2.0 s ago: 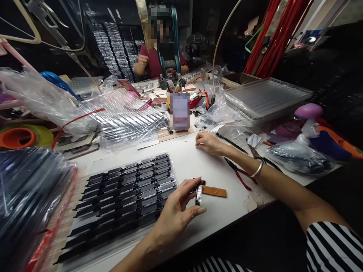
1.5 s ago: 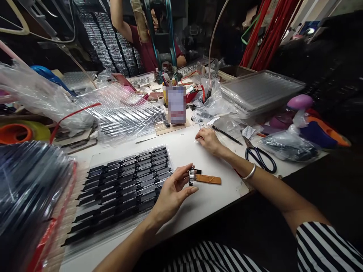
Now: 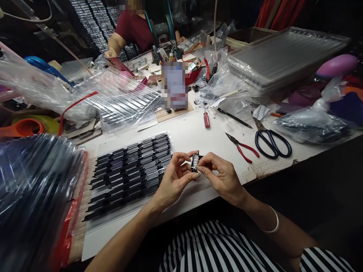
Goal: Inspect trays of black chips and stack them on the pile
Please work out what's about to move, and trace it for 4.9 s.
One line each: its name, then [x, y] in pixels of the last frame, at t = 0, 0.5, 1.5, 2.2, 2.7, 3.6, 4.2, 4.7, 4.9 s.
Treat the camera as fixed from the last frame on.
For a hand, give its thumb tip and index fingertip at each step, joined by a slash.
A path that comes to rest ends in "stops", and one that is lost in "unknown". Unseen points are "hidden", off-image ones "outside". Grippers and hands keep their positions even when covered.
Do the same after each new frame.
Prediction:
right hand: [200, 167]/[200, 170] [200, 166]/[199, 171] [201, 171]/[189, 164] [198, 167]/[192, 166] [198, 167]/[193, 169] [199, 170]/[187, 165] [198, 167]/[192, 167] stops

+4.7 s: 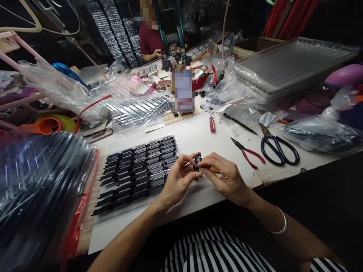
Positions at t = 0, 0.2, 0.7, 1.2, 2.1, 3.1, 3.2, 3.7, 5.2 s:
orange-handled blade: hidden hidden [214, 168] [214, 168] hidden [227, 151] [232, 152] [232, 152] [228, 153]
left hand: [203, 174]/[194, 168] [203, 173]/[193, 168] [202, 172]/[192, 165] [201, 170]/[191, 161] [202, 174]/[203, 153] [191, 161]/[196, 150] [192, 161]/[196, 150] [193, 162]/[197, 151] [188, 159]/[195, 150]
right hand: [205, 168]/[198, 168] [205, 167]/[198, 167] [206, 165]/[201, 163] [210, 166]/[207, 166] [203, 169]/[206, 168] [221, 153]/[219, 151] [210, 163]/[207, 161] [193, 168]/[198, 171] [232, 154]/[231, 152]

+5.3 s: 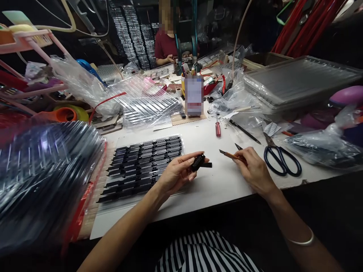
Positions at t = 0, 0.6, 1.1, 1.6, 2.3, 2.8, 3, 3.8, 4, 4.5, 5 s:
black chip with metal pins: [197, 162] [199, 165] [199, 167] [199, 168] [199, 170] [200, 170] [201, 172] [193, 161] [192, 160] [192, 160] [205, 163]
orange-handled blade: [231, 156] [218, 169] [213, 171] [212, 171] [213, 173] [212, 173] [212, 175] [242, 143] stops
left hand: [196, 159]/[204, 153] [198, 161]/[207, 158] [199, 162]/[207, 159] [200, 164]/[207, 159] [202, 165]/[208, 161] [201, 166]/[209, 162] [202, 167]/[210, 163] [195, 157]/[197, 152] [193, 156]/[196, 152] [194, 156]/[196, 153] [206, 176]/[206, 153]
right hand: [235, 159]/[233, 158] [224, 173]/[215, 166] [223, 175]/[213, 171] [222, 175]/[211, 170] [225, 177]/[210, 174] [223, 176]/[209, 173] [223, 178]/[210, 176] [199, 168]/[201, 163] [204, 173]/[199, 173] [206, 171]/[204, 160] [212, 172]/[214, 157]

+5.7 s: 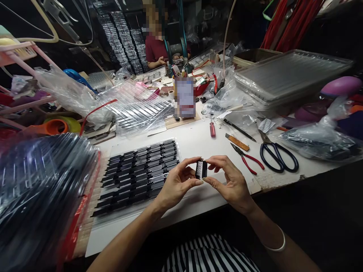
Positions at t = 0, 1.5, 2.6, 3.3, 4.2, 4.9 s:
black chip with metal pins: [199, 169] [202, 171] [187, 216] [152, 260] [99, 196] hidden
small black rectangular cover: [205, 169] [204, 172] [187, 214] [153, 258] hidden hidden
left hand: [205, 183]/[202, 159] [203, 177]/[206, 162] [180, 223]/[187, 212] [149, 265]/[152, 266] [90, 190]/[93, 191] [103, 197]/[97, 180]
right hand: [207, 177]/[206, 162] [209, 166]/[207, 160] [202, 217]/[197, 217] [154, 264]/[153, 258] [188, 190]/[184, 182] unknown

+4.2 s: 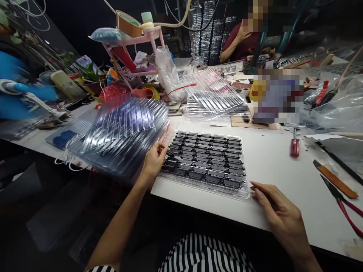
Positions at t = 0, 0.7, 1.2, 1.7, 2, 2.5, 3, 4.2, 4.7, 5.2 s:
clear tray of black chips: [204, 160] [205, 157] [207, 155] [212, 170] [216, 178] [214, 175] [213, 174] [215, 193] [218, 184] [214, 179]
left hand: [167, 147]/[165, 148] [176, 157]/[171, 142] [173, 153]/[166, 139] [165, 166]/[161, 154] [167, 171]/[163, 159] [184, 174]/[175, 153] [183, 159]/[176, 143] [151, 190]/[153, 182] [163, 164]/[173, 160] [161, 159]/[167, 152]

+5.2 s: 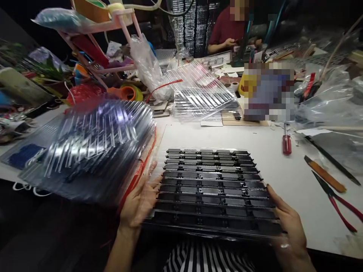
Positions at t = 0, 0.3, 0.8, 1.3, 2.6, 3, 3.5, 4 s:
clear tray of black chips: [210, 190] [209, 189] [209, 185] [207, 186] [204, 174] [208, 177] [205, 176] [200, 167]
left hand: [147, 175]/[155, 163] [150, 174]/[158, 164] [150, 176]/[158, 164] [150, 178]/[156, 163] [148, 176]/[152, 161] [147, 176]/[154, 164] [146, 177]/[153, 164] [147, 185]/[149, 166]
right hand: [265, 190]/[260, 183] [269, 180]/[246, 177] [280, 187]/[249, 174] [262, 186]/[254, 175] [260, 187]/[260, 176] [272, 194]/[262, 177] [274, 194]/[258, 178] [259, 188]/[253, 171]

